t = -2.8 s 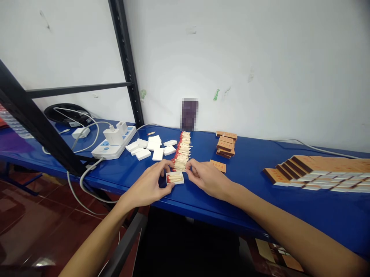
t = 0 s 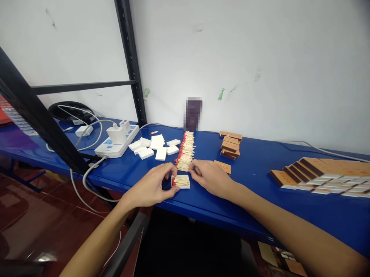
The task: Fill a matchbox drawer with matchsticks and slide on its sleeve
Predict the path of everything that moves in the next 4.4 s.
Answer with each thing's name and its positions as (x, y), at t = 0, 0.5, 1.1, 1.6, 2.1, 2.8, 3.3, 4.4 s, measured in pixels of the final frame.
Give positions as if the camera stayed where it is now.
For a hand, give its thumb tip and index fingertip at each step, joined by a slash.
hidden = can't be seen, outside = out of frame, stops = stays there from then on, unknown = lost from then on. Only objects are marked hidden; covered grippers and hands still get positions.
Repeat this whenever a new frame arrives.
left hand: (177, 187)/(176, 180) (178, 186)/(177, 181) (177, 185)/(176, 179) (177, 186)/(178, 178) (180, 186)/(185, 181) (177, 185)/(181, 166) (178, 193)/(185, 176) (178, 189)/(183, 172)

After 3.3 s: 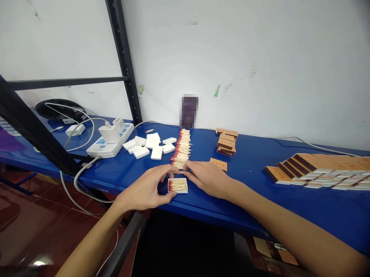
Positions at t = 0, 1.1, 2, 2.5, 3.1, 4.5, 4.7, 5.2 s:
white matchbox drawer with matches: (178, 185) (177, 182) (174, 178) (177, 182) (175, 177) (177, 182) stops
left hand: (174, 192)/(181, 175) (174, 188)/(179, 171) (171, 184)/(176, 163) (173, 188)/(180, 168) (173, 183)/(177, 162) (173, 189)/(180, 169) stops

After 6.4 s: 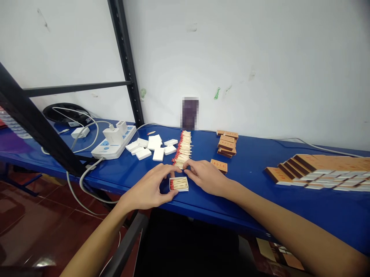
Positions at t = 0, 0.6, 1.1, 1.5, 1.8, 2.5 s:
left hand: (175, 191)/(182, 172) (177, 192)/(185, 180) (177, 191)/(187, 178) (178, 190)/(186, 180) (178, 191)/(185, 182) (176, 187)/(176, 174)

